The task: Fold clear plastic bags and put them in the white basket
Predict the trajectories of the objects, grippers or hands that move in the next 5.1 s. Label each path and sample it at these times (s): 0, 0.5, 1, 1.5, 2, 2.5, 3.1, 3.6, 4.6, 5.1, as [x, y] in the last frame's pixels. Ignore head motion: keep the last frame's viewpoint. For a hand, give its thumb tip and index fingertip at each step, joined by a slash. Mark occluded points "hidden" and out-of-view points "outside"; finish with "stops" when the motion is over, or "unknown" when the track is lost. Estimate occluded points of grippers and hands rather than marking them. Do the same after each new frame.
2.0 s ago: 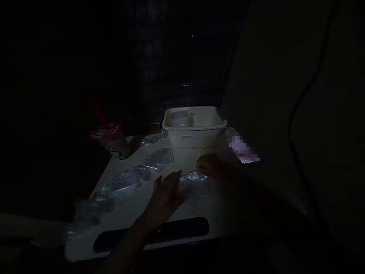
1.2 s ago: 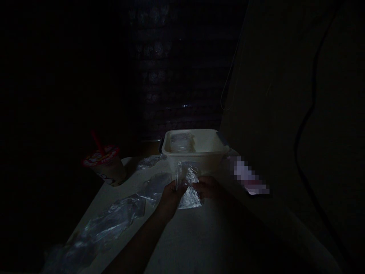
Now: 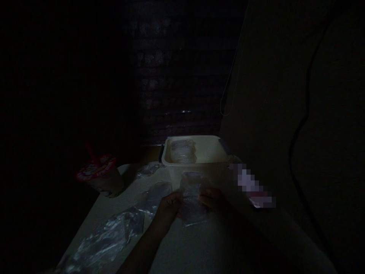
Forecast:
small clear plastic bag: [193, 199] [193, 199] [193, 201] [193, 210] [196, 207] [191, 208] [189, 211] [190, 212] [189, 209] [188, 207]
left hand: [184, 198]/[185, 205] [185, 197]/[185, 204] [186, 197]/[187, 204] [182, 205]/[186, 199] [187, 205]/[189, 190] [190, 221]/[194, 200] [193, 223]/[193, 201] [192, 223]/[193, 201] [171, 200]/[177, 191] [182, 198]/[183, 195]
right hand: [199, 198]/[203, 206] [198, 199]/[204, 207] [198, 198]/[205, 207] [199, 199]/[195, 200] [208, 189]/[202, 189] [186, 218]/[184, 195] [186, 221]/[185, 198] [186, 221]/[185, 198] [196, 198]/[194, 198] [196, 197]/[195, 198]

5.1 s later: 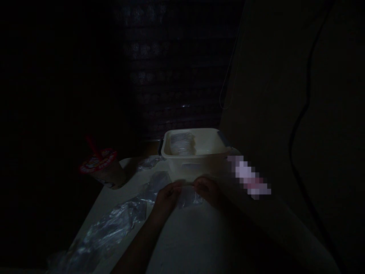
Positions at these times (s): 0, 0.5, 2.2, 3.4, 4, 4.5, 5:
small clear plastic bag: [188, 196] [188, 197] [182, 143] stops
large clear plastic bag: [155, 186] [155, 186] [156, 183] [164, 188] [175, 215] [187, 214] [185, 220]
left hand: [181, 188]/[183, 186] [180, 189]/[182, 193] [173, 189]/[175, 177] [159, 186]/[163, 181] [175, 201]/[175, 182] [171, 199]/[171, 204] [169, 203]/[165, 197]
right hand: [195, 187]/[195, 188] [196, 184]/[193, 181] [186, 133]/[187, 134] [204, 195]/[197, 194] [192, 194]/[190, 196] [206, 195]/[208, 201] [205, 207]/[198, 183]

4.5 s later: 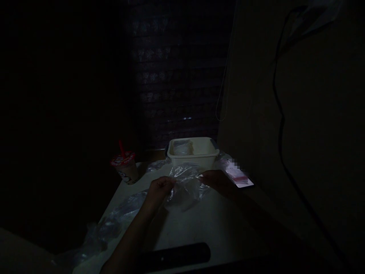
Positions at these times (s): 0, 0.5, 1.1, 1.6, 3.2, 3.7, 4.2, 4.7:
large clear plastic bag: [186, 186] [185, 189] [183, 186] [196, 193] [196, 206] [194, 205] [187, 199] [187, 200]
left hand: [176, 181]/[175, 186] [174, 182]/[171, 181] [169, 177]/[168, 176] [187, 194]/[187, 176] [172, 212]/[179, 200] [187, 224]/[190, 205] [198, 246]/[192, 216] [196, 248]/[194, 219]
right hand: [200, 179]/[201, 185] [198, 186]/[194, 173] [200, 190]/[197, 179] [199, 187]/[194, 172] [216, 239]/[216, 243] [214, 228]/[205, 223] [205, 190]/[200, 185] [203, 189]/[196, 184]

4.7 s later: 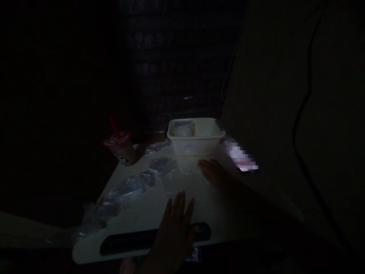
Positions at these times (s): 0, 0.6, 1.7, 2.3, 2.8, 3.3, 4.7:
large clear plastic bag: [187, 183] [190, 191] [187, 192] stops
left hand: [196, 227]/[195, 201] [225, 255]/[222, 226] [208, 226]/[214, 225] [210, 229]/[216, 227] [212, 226]/[215, 205] [222, 238]/[216, 213] [224, 245]/[216, 214]
right hand: [205, 172]/[197, 167] [220, 180]/[220, 179] [205, 173]/[202, 169] [203, 182]/[197, 178] [204, 182]/[197, 177] [204, 180]/[198, 178] [188, 174]/[187, 161]

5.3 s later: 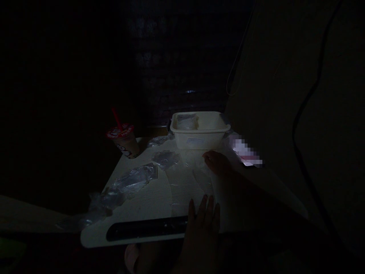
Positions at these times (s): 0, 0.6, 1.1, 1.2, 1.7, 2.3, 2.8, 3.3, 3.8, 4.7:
large clear plastic bag: [190, 184] [191, 186] [191, 187] [191, 187] [191, 186] [192, 185] [191, 187] [194, 190] [198, 194] [195, 184]
left hand: [227, 237]/[223, 207] [176, 179]/[177, 175] unknown
right hand: [205, 157]/[203, 159] [200, 166]/[197, 169] [191, 178]/[179, 177] [189, 177]/[177, 177] [186, 165]/[177, 154] [193, 177]/[183, 172] [210, 219]/[200, 194] [219, 230]/[214, 228] [222, 222]/[213, 202] [216, 191]/[211, 187]

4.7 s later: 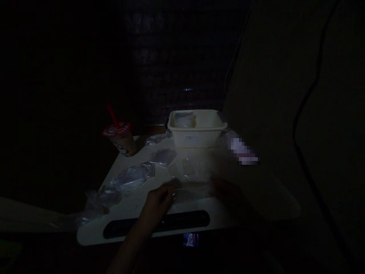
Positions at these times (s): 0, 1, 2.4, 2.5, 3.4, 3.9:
large clear plastic bag: [192, 182] [196, 173] [191, 173] stops
left hand: [174, 191]/[179, 188] [185, 183]/[188, 171] [189, 188]/[181, 172] [189, 185]/[183, 171] unknown
right hand: [213, 189]/[207, 185] [210, 176]/[209, 170] [199, 177]/[200, 164] [198, 177]/[200, 164] unknown

